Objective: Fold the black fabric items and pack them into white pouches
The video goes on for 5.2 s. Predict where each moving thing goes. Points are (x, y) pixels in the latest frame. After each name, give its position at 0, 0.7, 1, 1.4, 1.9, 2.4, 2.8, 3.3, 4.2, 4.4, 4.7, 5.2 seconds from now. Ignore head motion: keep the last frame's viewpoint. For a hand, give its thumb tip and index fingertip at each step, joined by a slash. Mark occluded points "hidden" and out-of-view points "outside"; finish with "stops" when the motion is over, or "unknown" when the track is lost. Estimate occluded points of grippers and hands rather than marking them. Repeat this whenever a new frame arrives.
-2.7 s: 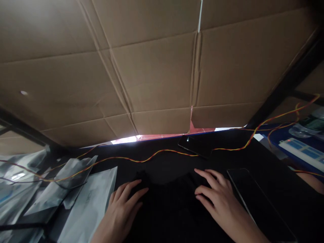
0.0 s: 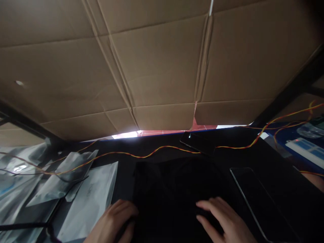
black fabric garment: hidden (174, 200) (173, 200) (175, 209) (183, 209) (174, 208) (170, 206) (177, 207) (173, 208) (175, 209) (175, 210) (176, 211)

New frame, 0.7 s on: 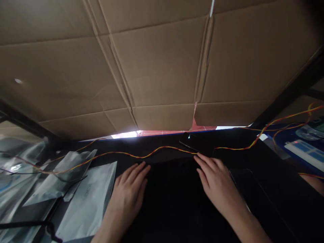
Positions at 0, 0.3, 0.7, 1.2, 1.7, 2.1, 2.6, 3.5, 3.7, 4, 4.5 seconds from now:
black fabric garment: (173, 201) (172, 201) (174, 210) (181, 210) (173, 209) (169, 207) (176, 208) (171, 209) (174, 210) (174, 211) (175, 212)
left hand: (144, 181)/(151, 168) (138, 170)/(142, 172) (130, 202)/(142, 194) (141, 208)/(160, 193) (184, 224)/(194, 199) (145, 206)/(155, 189) (143, 204)/(151, 184) (170, 205)/(171, 181) (167, 205)/(171, 181) (171, 205)/(175, 183) (114, 196)/(112, 189)
right hand: (199, 171)/(192, 161) (206, 166)/(197, 164) (219, 200)/(209, 190) (220, 189)/(226, 185) (205, 188)/(201, 181) (198, 206)/(175, 189) (202, 193)/(207, 196) (185, 202)/(173, 187) (186, 205)/(175, 186) (173, 211)/(173, 183) (197, 211)/(188, 191)

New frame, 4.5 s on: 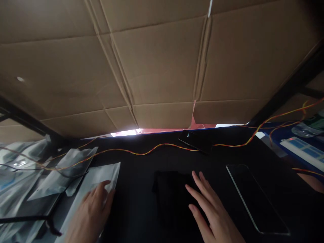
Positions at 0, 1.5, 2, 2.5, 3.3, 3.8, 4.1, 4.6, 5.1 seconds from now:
translucent white pouch: (94, 198) (126, 200) (142, 205) (142, 202) (145, 209) (146, 207) (147, 207) (147, 208) (149, 205)
black fabric garment: (174, 204) (174, 203) (172, 202) (168, 209) (159, 211) (159, 209) hidden hidden hidden
left hand: (115, 190)/(113, 183) (135, 197)/(145, 190) (154, 199)/(150, 174) (155, 208)/(166, 191) (151, 220)/(151, 187) outside/(151, 185) outside/(152, 186) outside/(158, 190) outside/(161, 190)
right hand: (194, 203)/(186, 184) (168, 227)/(162, 198) (177, 214)/(168, 198) (155, 232)/(156, 209) (146, 232)/(147, 227) (143, 226)/(139, 211) (145, 233)/(135, 216) (140, 224)/(136, 206) (140, 226)/(136, 208)

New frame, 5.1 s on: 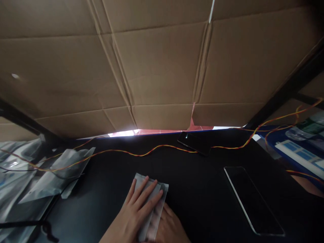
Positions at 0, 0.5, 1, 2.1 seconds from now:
left hand: outside/(160, 192) outside/(151, 190) outside/(153, 190) outside/(169, 201)
right hand: (138, 229)/(134, 211) (144, 241)/(141, 225) (136, 238)/(130, 227) (174, 194)/(165, 193)

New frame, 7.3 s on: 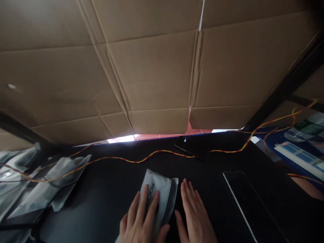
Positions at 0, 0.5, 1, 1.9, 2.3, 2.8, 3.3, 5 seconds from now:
translucent white pouch: (153, 205) (154, 213) (157, 216) (150, 216) (145, 214) (114, 208) (80, 209) (80, 209)
black fabric garment: hidden hidden hidden hidden hidden (169, 207) (180, 197) (162, 211)
left hand: (155, 218)/(156, 194) (170, 208)/(171, 186) (160, 209)/(166, 187) (145, 206)/(152, 186) (144, 215)/(150, 194) (119, 208)/(124, 186) (127, 213)/(136, 195) (127, 213)/(137, 200)
right hand: (182, 208)/(183, 186) (184, 197)/(176, 188) (171, 181)/(168, 186) unknown

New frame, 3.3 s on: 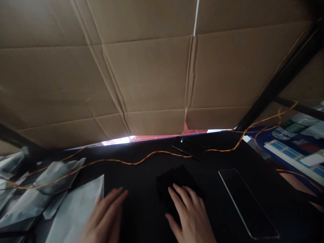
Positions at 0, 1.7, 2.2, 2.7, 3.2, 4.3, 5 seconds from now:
black fabric garment: (178, 198) (161, 212) (162, 202) (163, 204) (164, 204) (166, 206) (170, 217)
left hand: (125, 216)/(134, 198) (125, 216)/(135, 203) (135, 190)/(147, 178) unknown
right hand: (173, 209)/(168, 191) (198, 198)/(193, 198) (186, 178)/(178, 171) (186, 213)/(175, 199) (180, 222)/(171, 197) (192, 166)/(185, 157) (210, 210)/(200, 197)

